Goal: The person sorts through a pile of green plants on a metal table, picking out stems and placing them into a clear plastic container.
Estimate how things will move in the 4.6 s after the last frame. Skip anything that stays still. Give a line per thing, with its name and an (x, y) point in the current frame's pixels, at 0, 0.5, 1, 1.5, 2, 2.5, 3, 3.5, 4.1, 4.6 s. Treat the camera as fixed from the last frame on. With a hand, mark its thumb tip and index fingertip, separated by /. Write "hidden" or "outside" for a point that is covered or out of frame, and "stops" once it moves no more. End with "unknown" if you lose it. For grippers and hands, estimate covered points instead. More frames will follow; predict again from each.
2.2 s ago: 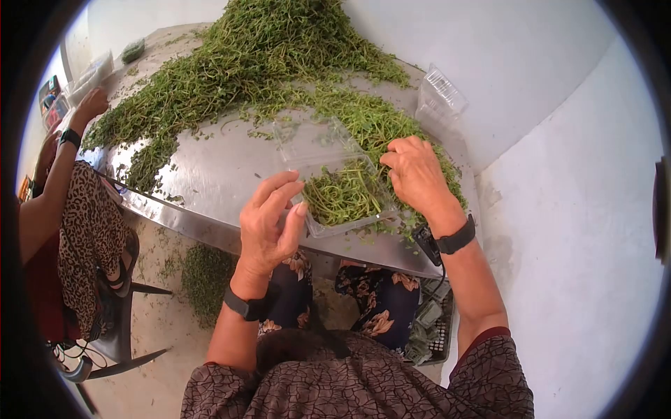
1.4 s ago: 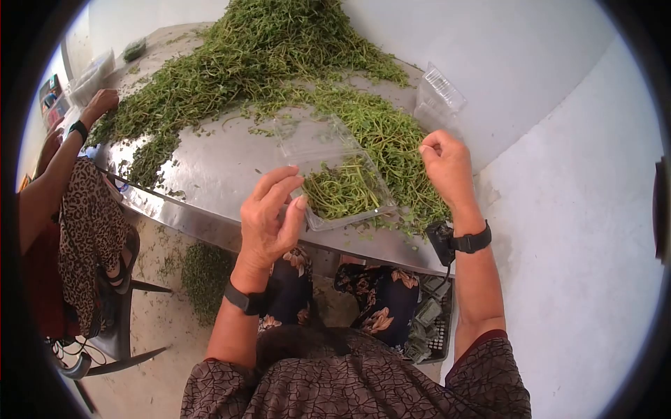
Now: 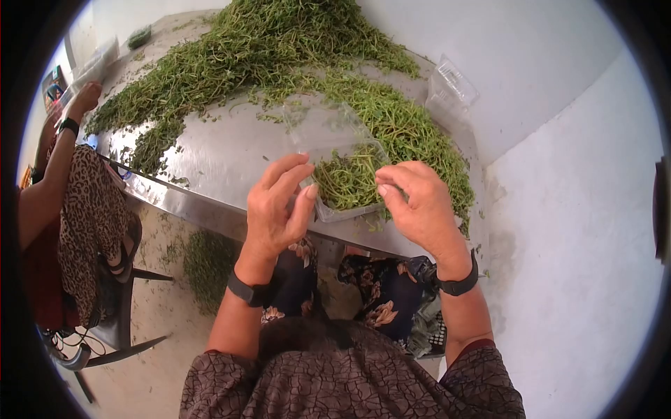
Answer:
thin green plant stem: hidden hidden hidden (409, 131) (428, 131) (440, 156) (385, 159) (385, 167) (371, 169) (398, 177)
right hand: (385, 187)/(383, 176) (409, 169)/(408, 160) (415, 134)/(407, 126) (414, 133)/(408, 130) (439, 136)/(435, 136) (451, 160)/(448, 162) (395, 165)/(393, 167) (398, 174)/(390, 168) (379, 182)/(382, 178) (413, 184)/(412, 171)

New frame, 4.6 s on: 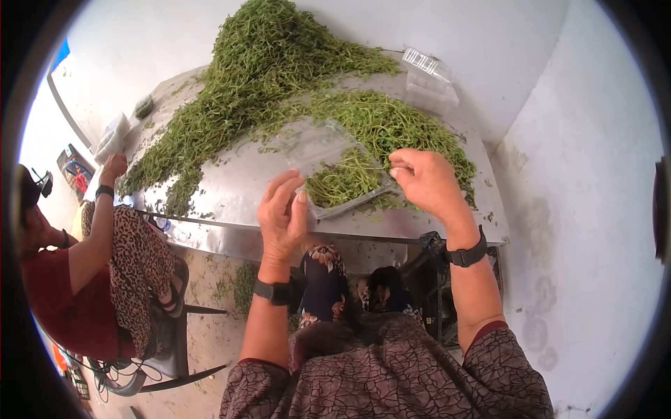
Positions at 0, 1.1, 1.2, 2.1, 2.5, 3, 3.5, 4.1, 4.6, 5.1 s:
clear plastic clamshell container: (334, 168) (334, 168) (334, 168) (334, 168) (334, 168) (334, 168) (327, 165) (313, 152) stops
thin green plant stem: (381, 168) (367, 164) (359, 165) (351, 156) (346, 165) hidden hidden hidden hidden hidden
left hand: (301, 192)/(302, 179) (301, 192)/(301, 181) (298, 192)/(302, 179) (302, 192)/(301, 179) (301, 193)/(301, 180) (300, 193)/(302, 180) (298, 197)/(302, 181) (287, 181)/(290, 160) stops
right hand: (395, 170)/(394, 159) (375, 190)/(376, 171) (367, 194)/(367, 172) (363, 174)/(362, 159) (354, 174)/(353, 161) (379, 161)/(377, 146) (374, 167)/(374, 155) (353, 149)/(352, 139) (384, 134)/(389, 130) (402, 118)/(404, 121)

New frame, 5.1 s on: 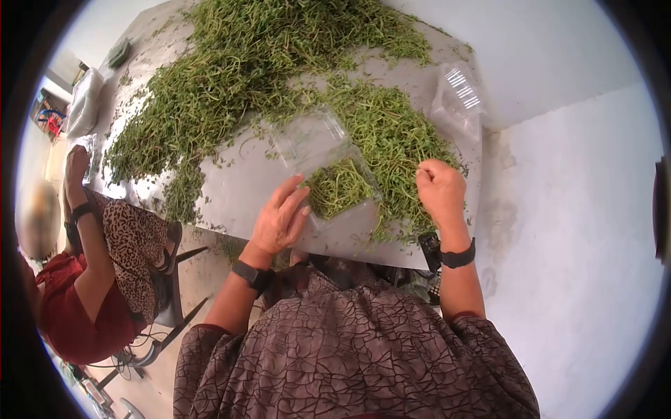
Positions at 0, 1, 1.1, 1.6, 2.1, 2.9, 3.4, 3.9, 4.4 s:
short green plant stem: (418, 172) (400, 203) (405, 202) (384, 204) hidden hidden hidden hidden hidden
curved green plant stem: hidden hidden hidden hidden hidden hidden hidden (430, 162) (371, 201)
left hand: (303, 210)/(306, 190) (335, 232)/(336, 197) (336, 235)/(337, 200) (340, 232)/(336, 207) (336, 232)/(333, 205) (354, 228)/(351, 195) (354, 227)/(351, 200) (318, 237)/(325, 218) (304, 233)/(308, 216)
right hand: (423, 171)/(424, 175) (405, 205)/(401, 204) (410, 204)/(407, 203) (397, 206)/(393, 199) (357, 217)/(359, 203) (387, 208)/(388, 192) (421, 168)/(431, 161) (435, 164)/(435, 157) (394, 190)/(390, 182)

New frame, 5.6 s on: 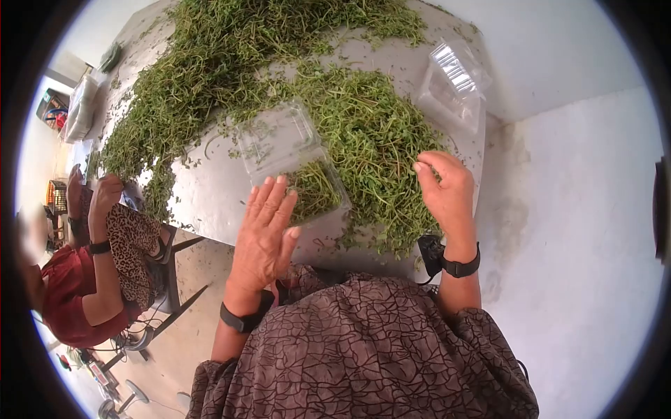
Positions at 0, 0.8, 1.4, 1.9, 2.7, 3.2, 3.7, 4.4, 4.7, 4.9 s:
leafy green sprig: (416, 162) (404, 148) (338, 160) hidden hidden hidden hidden hidden hidden hidden
thin green plant stem: hidden hidden hidden hidden hidden (396, 183) (313, 184) hidden hidden hidden
left hand: (298, 225)/(293, 189) (238, 228)/(240, 203) (274, 244)/(274, 221) (289, 232)/(287, 213) (295, 221)/(292, 198) (289, 228)/(287, 204) (268, 236)/(268, 213) (298, 221)/(302, 189) (300, 225)/(301, 193) (297, 226)/(298, 196)
right hand: (418, 166)/(422, 159) (411, 155)/(412, 149) (347, 173)/(346, 159) (421, 162)/(422, 154) (384, 205)/(387, 196) (401, 189)/(400, 187) (324, 184)/(323, 177) (405, 216)/(407, 209) (389, 220)/(393, 211) (381, 216)/(384, 208)

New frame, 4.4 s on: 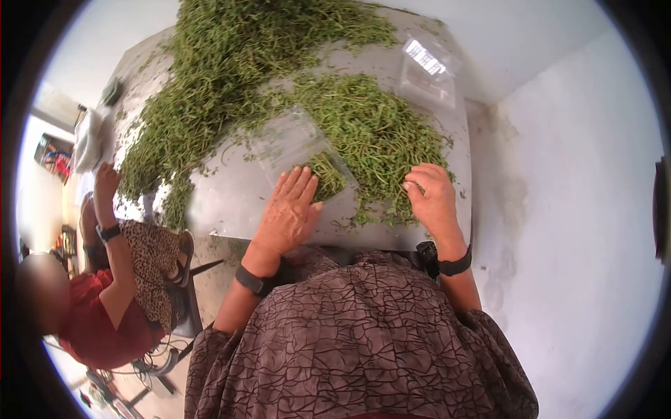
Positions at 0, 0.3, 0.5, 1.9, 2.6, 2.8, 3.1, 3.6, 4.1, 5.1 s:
left hand: (315, 204)/(314, 175) (317, 206)/(314, 179) (314, 208)/(311, 183) (286, 217)/(287, 195) (292, 202)/(292, 181) (293, 187)/(296, 165) (302, 171)/(308, 148) (302, 181)/(296, 168) (269, 201)/(266, 179) (266, 203)/(259, 178)
right hand: (408, 184)/(408, 178) (394, 190)/(396, 182) (386, 188)/(388, 180) (336, 176)/(340, 175) (328, 190)/(335, 177) (328, 190)/(335, 174) (327, 197)/(333, 180) (325, 195)/(333, 178) (367, 175)/(369, 160) (405, 145)/(406, 145)

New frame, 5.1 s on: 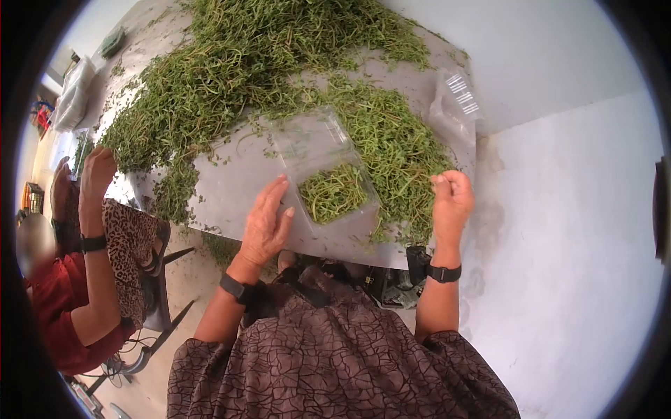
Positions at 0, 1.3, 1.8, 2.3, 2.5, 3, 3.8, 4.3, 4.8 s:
thin green plant stem: (430, 180) (329, 196) (314, 206) hidden hidden hidden hidden hidden hidden
leafy green sprig: hidden hidden hidden hidden hidden hidden hidden (430, 156) (339, 182)
right hand: (437, 177)/(438, 177) (339, 201)/(335, 190) (321, 210)/(316, 197) (313, 201)/(301, 179) (314, 202)/(303, 179) (314, 203)/(305, 184) (404, 167)/(405, 159) (423, 164)/(425, 159) (340, 183)/(341, 170)

